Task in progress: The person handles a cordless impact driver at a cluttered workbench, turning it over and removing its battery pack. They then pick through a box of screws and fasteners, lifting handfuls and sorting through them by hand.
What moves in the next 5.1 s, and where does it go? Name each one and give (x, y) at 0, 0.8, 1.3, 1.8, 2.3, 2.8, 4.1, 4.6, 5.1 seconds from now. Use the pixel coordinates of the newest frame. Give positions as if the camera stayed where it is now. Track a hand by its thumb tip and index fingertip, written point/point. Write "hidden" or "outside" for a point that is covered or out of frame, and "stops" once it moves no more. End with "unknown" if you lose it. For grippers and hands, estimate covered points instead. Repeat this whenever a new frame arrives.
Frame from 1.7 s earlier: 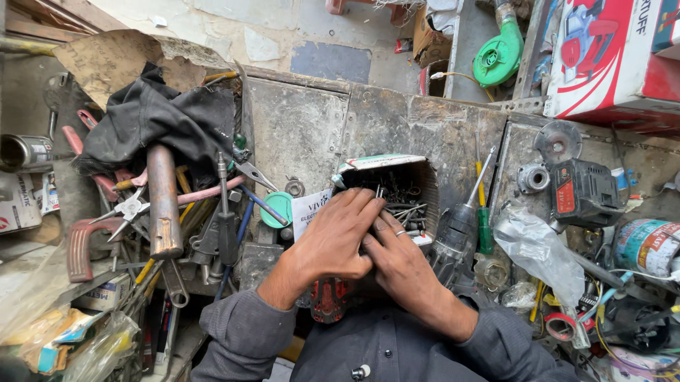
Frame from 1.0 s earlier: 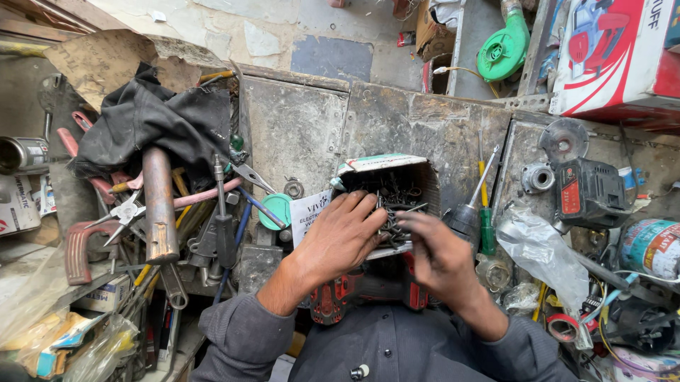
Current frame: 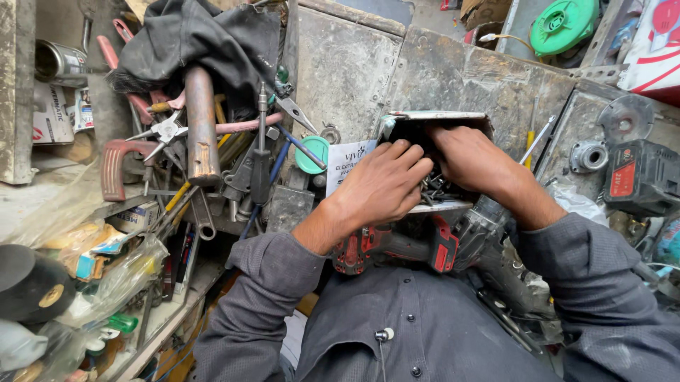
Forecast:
small bunch of screws: hidden hidden hidden (467, 143) (464, 160) (445, 163) (437, 163) (456, 163) hidden
left hand: (417, 187)/(417, 172) (418, 187)/(419, 171) (420, 188)/(419, 172) (421, 183)/(417, 172) (430, 175)/(442, 147) (436, 173)/(440, 160) (413, 157)/(430, 152) (399, 154)/(426, 145) (401, 171)/(412, 156)
right hand: (438, 152)/(430, 131) (436, 156)/(435, 143) (451, 159)/(442, 135) (479, 144)/(478, 134) (480, 157)/(477, 145) (456, 166)/(453, 154) (459, 172)/(454, 150) (469, 170)/(464, 152) (444, 194)/(451, 180)

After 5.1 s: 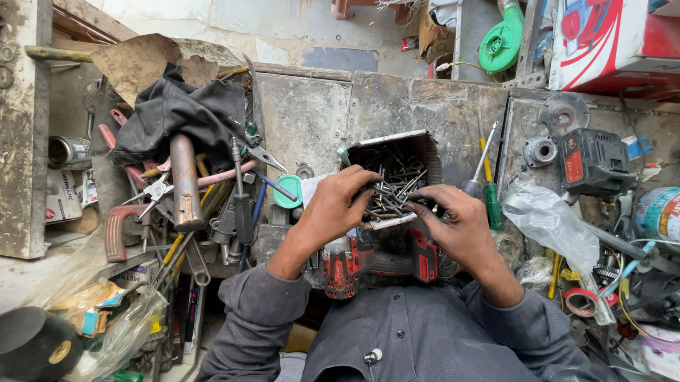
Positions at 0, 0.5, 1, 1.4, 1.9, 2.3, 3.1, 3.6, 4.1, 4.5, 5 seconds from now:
left hand: (369, 193)/(377, 179) (367, 203)/(376, 190) (401, 175)/(405, 162) (395, 184)/(394, 169) (390, 208)/(376, 191) (401, 221)/(380, 194) (399, 243)/(372, 200) (398, 244)/(370, 202) (403, 243)/(373, 202) (406, 235)/(374, 197) (408, 230)/(380, 190)
right hand: (413, 207)/(416, 194) (428, 185)/(440, 160) (426, 181)/(429, 158) (425, 179)/(426, 158) (427, 182)/(426, 162) (431, 184)/(431, 163) (426, 190)/(426, 173) (403, 188)/(399, 175) (401, 181)/(400, 178) (402, 177)/(396, 166) (403, 173)/(395, 157)

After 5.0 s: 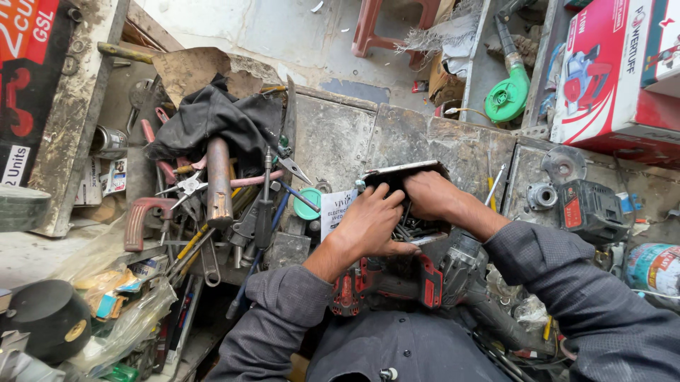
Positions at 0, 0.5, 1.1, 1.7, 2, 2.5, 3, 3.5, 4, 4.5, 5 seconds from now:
handful of screws with metal ring: hidden hidden hidden hidden hidden (426, 178) (397, 201) (391, 200) (390, 202) (385, 197) (391, 200)
left hand: (414, 256)/(389, 215) (410, 249)/(385, 213) (407, 246)/(383, 211) (410, 245)/(382, 210) (409, 246)/(385, 209) (401, 222)/(395, 201) (386, 181)/(417, 182) (376, 183)/(405, 176) (373, 182)/(409, 174) (362, 182)/(399, 170) (370, 182)/(406, 177)
right hand: (412, 202)/(405, 187) (406, 199)/(404, 189) (401, 194)/(398, 184) (407, 194)/(402, 185) (408, 196)/(401, 180) (432, 187)/(426, 175) (405, 220)/(400, 201) (416, 215)/(413, 193) (440, 209)/(440, 189) (423, 209)/(423, 189) (400, 223)/(397, 209)

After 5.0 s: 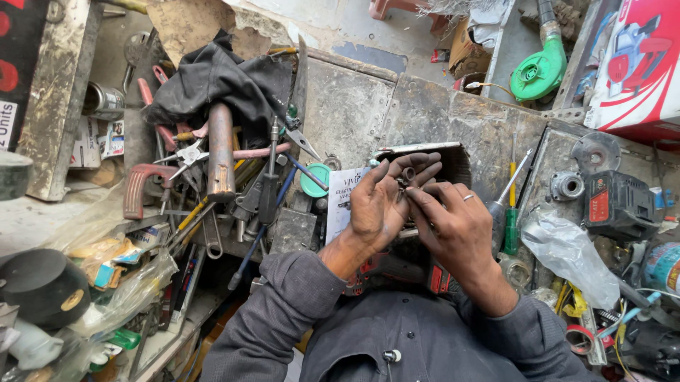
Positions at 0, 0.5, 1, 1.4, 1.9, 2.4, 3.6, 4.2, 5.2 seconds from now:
handful of screws with metal ring: (406, 180) (408, 189) (406, 190) (411, 188) (414, 190) (413, 188) (419, 194) (421, 193) (414, 191)
left hand: (384, 160)/(424, 156) (400, 167)/(433, 164) (402, 169)/(437, 167) (394, 160)/(432, 162) (385, 161)/(434, 164) (384, 157)/(434, 161) (383, 163)/(440, 159) stops
right hand: (414, 205)/(412, 190) (409, 208)/(414, 200) (406, 204)/(411, 192) (443, 197)/(442, 195) (474, 208)/(461, 211) (479, 212)/(469, 212) (437, 222)/(438, 208) (436, 212)/(443, 199) (464, 258)/(461, 251)

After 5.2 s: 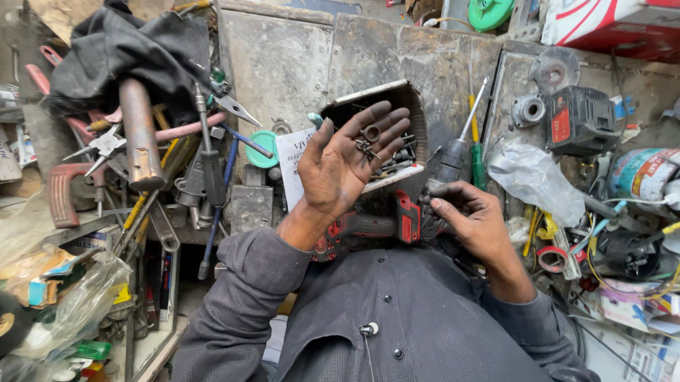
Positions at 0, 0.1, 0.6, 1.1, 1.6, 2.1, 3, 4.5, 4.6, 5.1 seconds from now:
handful of screws with metal ring: (368, 141) (368, 142) (358, 138) (358, 135) (362, 137) (362, 138) (360, 139) (384, 153) stops
left hand: (324, 116)/(387, 104) (324, 116)/(386, 105) (320, 111)/(376, 104) (321, 107)/(379, 99) (325, 108)/(382, 100) (326, 108)/(383, 102) (323, 112)/(380, 104) (332, 129)/(406, 120) (330, 129)/(404, 118) (327, 128)/(399, 114)
right hand: (435, 203)/(432, 197) (438, 209)/(435, 202) (433, 237)/(431, 227) (410, 244)/(407, 238) (420, 239)/(423, 236) (409, 242)/(415, 239) (409, 243)/(414, 240) (405, 168)/(412, 156) (400, 172)/(405, 162) (387, 173)/(389, 163)

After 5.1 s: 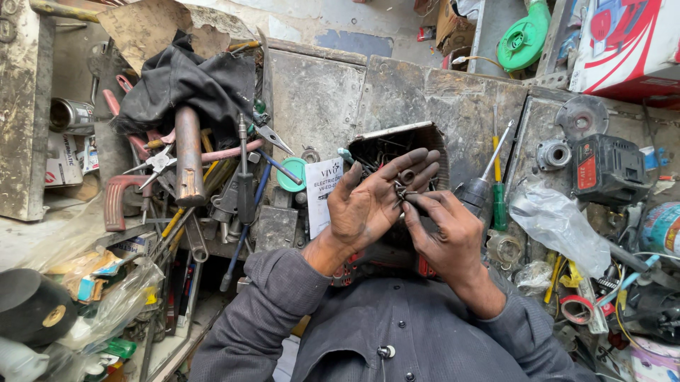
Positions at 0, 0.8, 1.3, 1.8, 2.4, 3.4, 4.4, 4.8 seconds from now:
handful of screws with metal ring: (404, 183) (381, 174) hidden hidden hidden hidden hidden hidden
left hand: (355, 160)/(424, 150) (370, 155)/(401, 145) (385, 140)/(414, 134) (393, 146)/(420, 139) (411, 178)/(405, 164) (412, 185)/(407, 171) (396, 168)/(399, 149) (411, 178)/(399, 157)
right hand: (408, 205)/(411, 195) (437, 206)/(441, 202) (405, 263)/(405, 257) (433, 249)/(427, 248) (435, 218)/(436, 213) (425, 161)/(432, 150) (425, 168)/(438, 147) (425, 167)/(432, 146)

